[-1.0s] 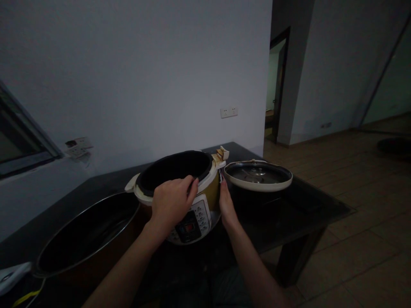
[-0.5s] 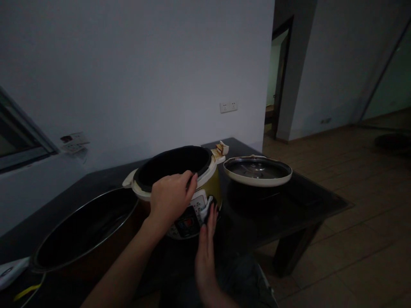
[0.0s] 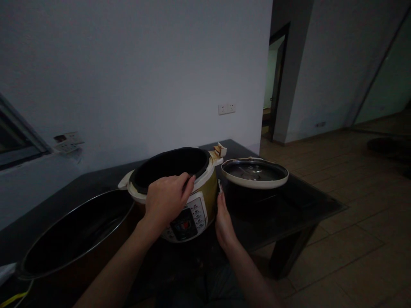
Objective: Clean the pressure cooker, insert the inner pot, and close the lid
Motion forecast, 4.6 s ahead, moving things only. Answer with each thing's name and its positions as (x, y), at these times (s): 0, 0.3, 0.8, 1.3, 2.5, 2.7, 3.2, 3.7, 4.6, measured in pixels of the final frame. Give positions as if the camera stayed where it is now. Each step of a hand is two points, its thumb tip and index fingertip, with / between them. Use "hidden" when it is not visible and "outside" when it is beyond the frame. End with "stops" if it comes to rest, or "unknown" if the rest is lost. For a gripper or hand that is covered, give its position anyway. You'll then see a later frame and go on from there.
gold and white pressure cooker body: (177, 193) (177, 192) (177, 194) (176, 193) (176, 189) (176, 189) (185, 192) (187, 191) (183, 192)
black and white cleaning cloth: (219, 190) (200, 215) (196, 215) (191, 216) (194, 197) (194, 197) (223, 188) (216, 203) (221, 177)
left hand: (192, 178)/(184, 187) (185, 180)/(179, 187) (168, 188)/(167, 193) (155, 194)/(159, 197) (180, 182)/(180, 191) (180, 179)/(178, 191) (171, 181)/(177, 185) (168, 180)/(171, 188) (161, 181)/(166, 188)
right hand: (221, 196)/(221, 184) (189, 236)/(201, 213) (215, 176)/(214, 168) (170, 245)/(183, 213) (171, 227)/(178, 199) (173, 223)/(180, 197) (208, 202)/(218, 184) (196, 215)/(208, 197) (208, 197)/(218, 179)

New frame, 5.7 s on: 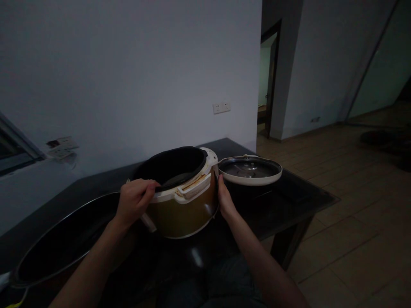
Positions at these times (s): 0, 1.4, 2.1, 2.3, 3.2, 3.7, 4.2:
black and white cleaning cloth: (218, 175) hidden (214, 174) (213, 176) (213, 195) (191, 229) (204, 213)

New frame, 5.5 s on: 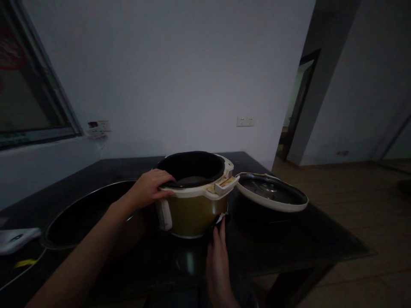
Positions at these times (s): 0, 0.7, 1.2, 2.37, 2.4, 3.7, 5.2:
gold and white pressure cooker body: (194, 194) (192, 192) (196, 193) (196, 194) (196, 194) (195, 186) (195, 182)
black and white cleaning cloth: (220, 222) (223, 212) (221, 219) (226, 207) (226, 207) (222, 209) (226, 223)
left hand: (177, 190)/(175, 185) (197, 186)/(184, 186) (215, 183)/(200, 187) (193, 184)/(196, 186) (193, 183)/(196, 185) (196, 177)/(201, 175) (210, 226)/(210, 210)
right hand: (217, 227)/(222, 218) (224, 210)/(227, 203) (214, 225)/(224, 215) (214, 217)/(228, 203) (214, 216)/(228, 203) (211, 218)/(224, 204) (228, 222)/(232, 211)

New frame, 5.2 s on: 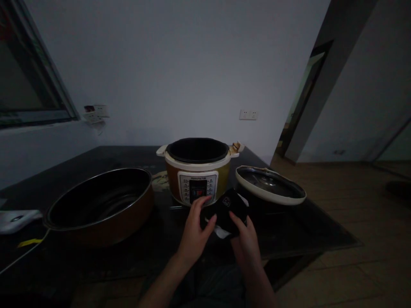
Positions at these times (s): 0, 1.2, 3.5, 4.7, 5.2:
black and white cleaning cloth: (227, 212) (259, 225) stops
copper-colored inner pot: (103, 206) (103, 206) (104, 206) (191, 79) (206, 124)
left hand: (212, 214)/(212, 200) (215, 229)/(221, 228) (38, 210)/(46, 196) (133, 65)/(142, 44) (179, 107)/(181, 105)
right hand: (230, 212)/(233, 201) (272, 224)/(272, 215) (142, 169)/(142, 163) (250, 53)/(242, 46) (232, 98)/(229, 101)

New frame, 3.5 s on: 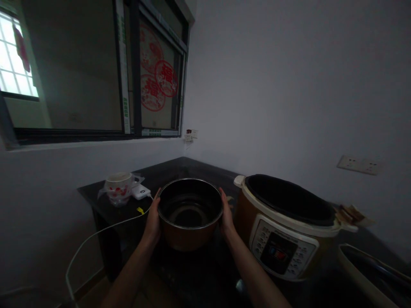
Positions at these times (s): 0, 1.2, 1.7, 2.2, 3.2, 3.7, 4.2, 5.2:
copper-colored inner pot: (190, 214) (348, 137) (313, 173) (294, 182) (287, 194) (286, 194) (286, 194) (309, 203)
left hand: (160, 196)/(164, 188) (272, 120)/(281, 104) (278, 148)/(280, 147) (266, 156)/(266, 158) unknown
right hand: (223, 193)/(219, 186) outside (361, 149)/(351, 151) unknown

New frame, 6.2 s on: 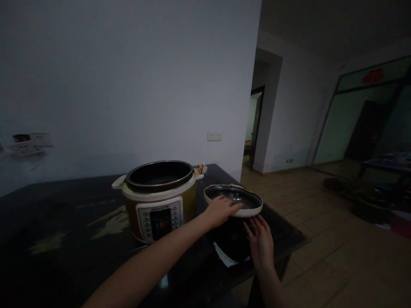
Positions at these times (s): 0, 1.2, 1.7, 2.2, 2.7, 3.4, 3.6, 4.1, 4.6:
white-rimmed pressure cooker lid: (234, 201) (236, 202) (245, 181) (235, 162) (162, 141) (155, 160) (159, 167) (159, 173) (160, 178)
left hand: (230, 214)/(243, 205) (234, 215)/(243, 208) (240, 194)/(245, 179) (222, 176)/(210, 156) (136, 154)/(127, 144) (109, 182)/(115, 177) (118, 187)/(120, 180) stops
right hand: (258, 220)/(260, 217) (246, 210)/(241, 209) (250, 206)/(251, 198) (250, 177)/(266, 168) (162, 122)/(182, 113) (150, 141)/(157, 139) (150, 149)/(156, 146) (151, 157)/(156, 153) (152, 160)/(157, 155)

